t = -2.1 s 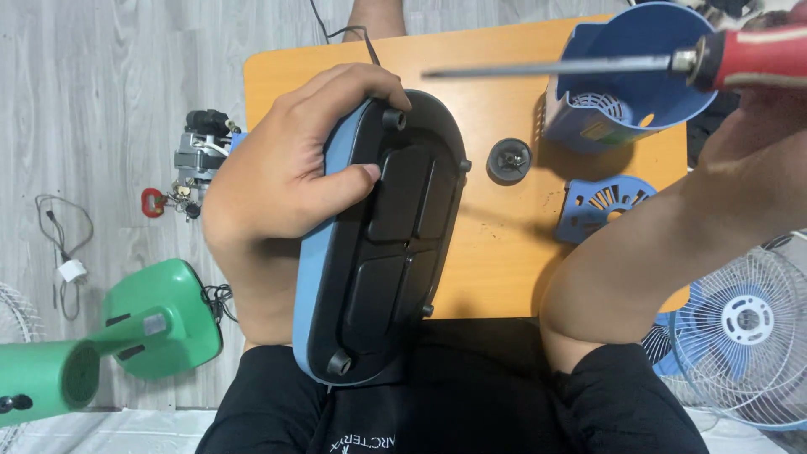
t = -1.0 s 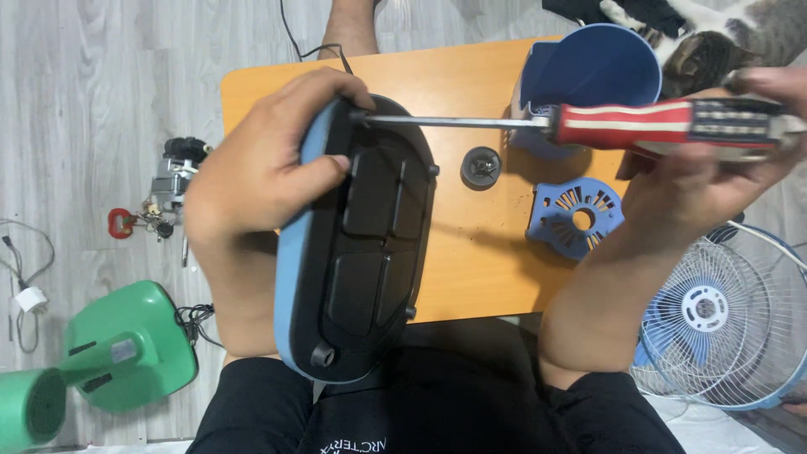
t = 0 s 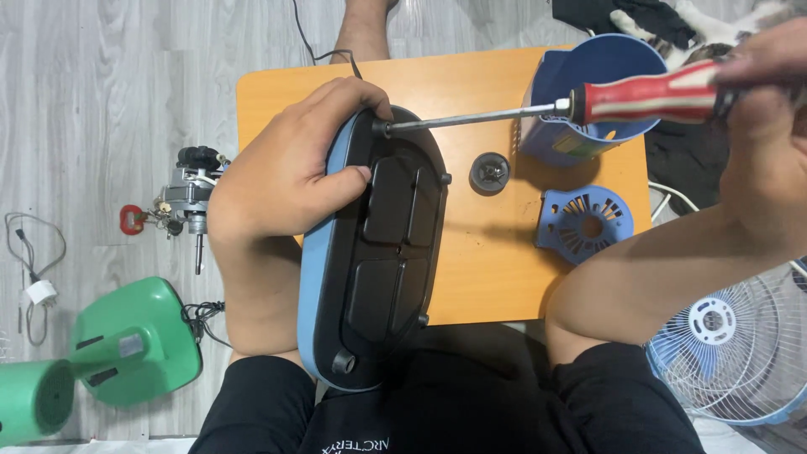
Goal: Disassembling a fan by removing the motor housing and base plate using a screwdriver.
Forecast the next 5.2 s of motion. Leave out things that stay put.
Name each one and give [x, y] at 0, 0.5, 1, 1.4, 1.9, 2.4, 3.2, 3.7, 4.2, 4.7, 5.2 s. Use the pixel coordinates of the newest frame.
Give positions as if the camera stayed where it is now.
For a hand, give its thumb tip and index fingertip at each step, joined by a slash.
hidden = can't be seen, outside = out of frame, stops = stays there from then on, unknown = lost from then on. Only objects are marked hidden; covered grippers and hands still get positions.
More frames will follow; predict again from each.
screwdriver with flag-pattern handle: [593, 103] [593, 119] [597, 109] [600, 118] [604, 130] [609, 116] [611, 123] [611, 108] [608, 107] [605, 128] [608, 136]
right hand: [751, 93]/[732, 63] [796, 98]/[737, 39] [747, 126]/[747, 48] [733, 139]/[740, 101] [756, 152]/[741, 141] [771, 123]/[767, 101] [723, 145]/[765, 46] [770, 119]/[780, 30] [756, 101]/[793, 21] [716, 162]/[779, 89] [684, 159]/[750, 101]

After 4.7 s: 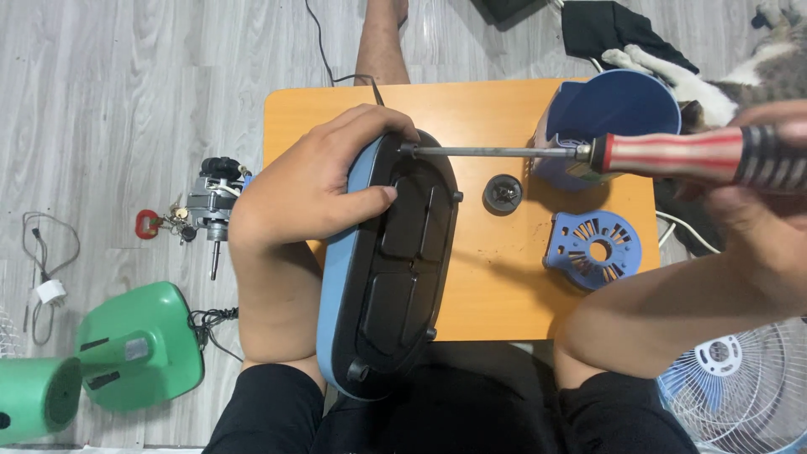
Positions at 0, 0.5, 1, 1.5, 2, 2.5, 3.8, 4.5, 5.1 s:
screwdriver with flag-pattern handle: [612, 154] [615, 162] [718, 194] [466, 151] [453, 167] [462, 157] [469, 156] [566, 219] [533, 207]
black rubber foot with screw: [407, 150] [407, 150] [407, 150] [407, 150] [411, 144] [417, 144] [423, 144] [528, 205] [509, 207]
left hand: [380, 197]/[407, 136] [388, 186]/[408, 141] [385, 185]/[410, 141] [385, 180]/[407, 111] [387, 182]/[405, 98] [390, 181]/[407, 97] [390, 182]/[409, 101] [385, 178]/[407, 104] [385, 176]/[410, 111]
right hand: [718, 190]/[776, 124] [687, 186]/[750, 134] [788, 181]/[787, 149] [419, 164]/[427, 132] [427, 168]/[416, 151] [414, 161]/[417, 136] [433, 165]/[432, 148] [524, 222]/[536, 198] [510, 220]/[522, 197]

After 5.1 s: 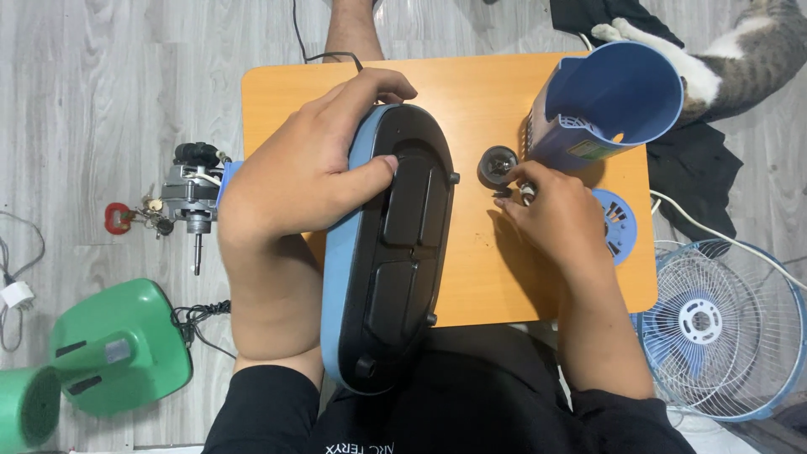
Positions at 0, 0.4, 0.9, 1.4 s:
blue fan body with black base plate: [388, 248] [388, 234] [384, 199] [387, 192]
screwdriver with flag-pattern handle: [527, 192] [651, 279] [663, 312] [639, 312]
left hand: [378, 166]/[403, 94] [382, 145]/[402, 94] [374, 75]/[378, 71] [377, 158]/[399, 99]
right hand: [503, 206]/[516, 181] [589, 299]/[658, 229] [719, 294]/[754, 308] [779, 356]/[751, 279]

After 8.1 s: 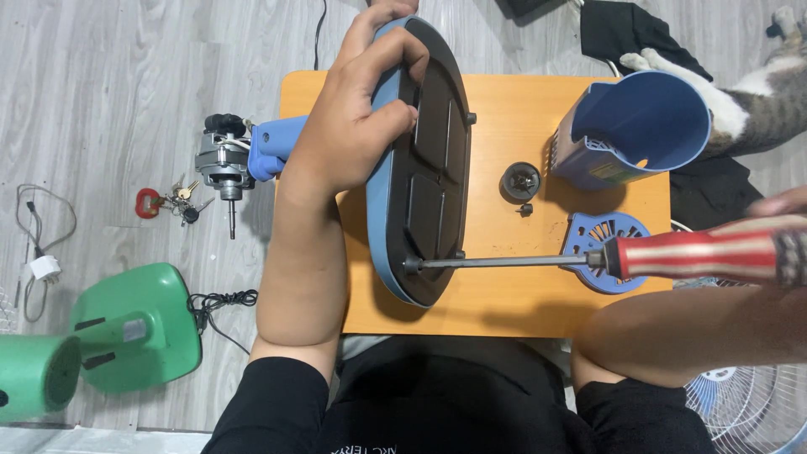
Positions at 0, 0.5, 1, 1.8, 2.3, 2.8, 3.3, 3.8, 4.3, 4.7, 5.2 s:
blue fan body with black base plate: [416, 170] [413, 167] [414, 163] [420, 158] stops
screwdriver with flag-pattern handle: [620, 257] [621, 265] [623, 255] [630, 257] [674, 269] [457, 265] [481, 260] [471, 279] [553, 258] [543, 246] [554, 234]
black rubber foot with screw: [412, 265] [412, 265] [412, 265] [412, 265] [412, 265] [424, 251] [421, 250] [425, 249] [517, 247] [525, 241] [540, 229]
left hand: [411, 123]/[417, 89] [406, 119]/[412, 86] [409, 118]/[416, 83] [403, 112]/[409, 80] [410, 103]/[414, 73] [408, 103]/[408, 72] [409, 102]/[406, 71] [407, 103]/[408, 73] [408, 100]/[409, 70] [405, 104]/[409, 76] [405, 110]/[408, 79]
right hand: [772, 252]/[773, 200] [704, 287]/[749, 226] [726, 220]/[762, 210] outside [775, 329]/[799, 318] [426, 271]/[431, 245] [435, 285]/[433, 229] [453, 274]/[435, 255] [520, 263]/[531, 247] [517, 252]/[541, 248] [529, 234]/[552, 209]

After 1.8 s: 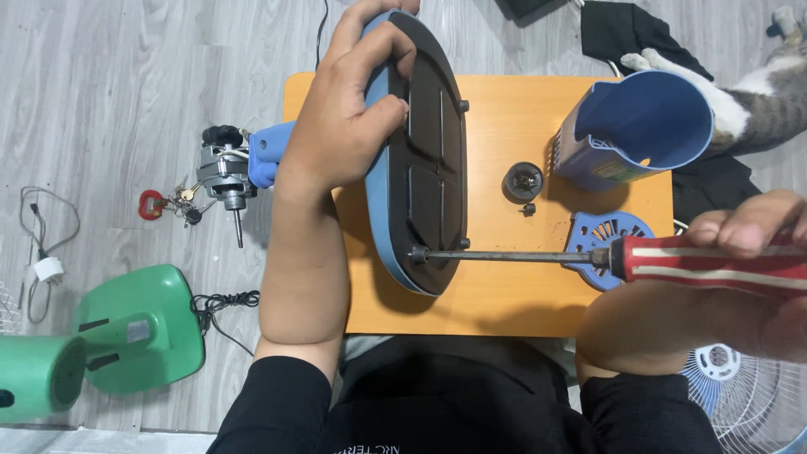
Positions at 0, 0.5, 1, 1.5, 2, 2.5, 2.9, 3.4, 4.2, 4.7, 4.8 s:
blue fan body with black base plate: [416, 160] [417, 157] [412, 156] [410, 155] [411, 153] [411, 153] [417, 155] [414, 155] [398, 196] [361, 208] [361, 211]
screwdriver with flag-pattern handle: [628, 259] [673, 270] [454, 267] [477, 262] [467, 281] [552, 260] [543, 247] [553, 235] [502, 311] stops
black rubber foot with screw: [417, 253] [417, 253] [419, 253] [416, 252] [420, 252] [515, 248] [524, 242] [539, 231] [551, 227] stops
left hand: [399, 115]/[404, 83] [406, 106]/[409, 77] [404, 106]/[403, 76] [405, 105]/[401, 75] [403, 106]/[403, 76] [404, 104]/[404, 74] [400, 107]/[404, 80] [401, 113]/[403, 82] [374, 75]/[377, 53] [346, 57]/[383, 68] [347, 63]/[385, 68]
right hand: outside [774, 331]/[799, 320] [423, 273]/[427, 248] [432, 287]/[429, 232] [450, 276]/[431, 257] [518, 265]/[530, 248] [516, 253]/[540, 249] [529, 235]/[552, 210] [359, 327]/[377, 230] [366, 349]/[364, 243] [370, 358]/[361, 248]

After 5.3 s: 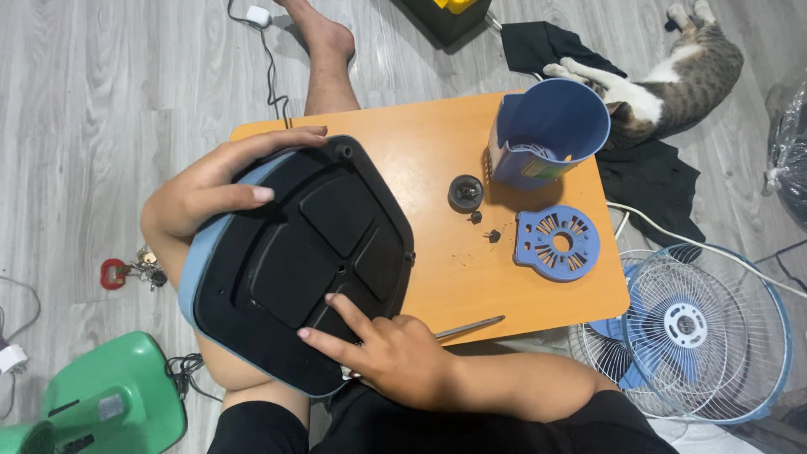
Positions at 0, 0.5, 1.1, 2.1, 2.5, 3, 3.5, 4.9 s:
screwdriver with flag-pattern handle: [448, 333] [465, 330] [475, 320] [500, 139] [481, 130] [468, 131] [480, 150] [470, 160]
left hand: [262, 197]/[315, 143] [280, 209]/[316, 137] [277, 197]/[318, 143] [278, 194]/[324, 155] [277, 197]/[324, 157] [277, 197]/[325, 152] [281, 208]/[331, 158] [285, 206]/[330, 154]
right hand: [350, 353]/[306, 328] [379, 344]/[336, 323] [405, 358]/[348, 341] [589, 98]/[627, 86] [552, 90]/[593, 76] [509, 116]/[570, 77] [529, 169]/[560, 152] [588, 136]/[566, 118]

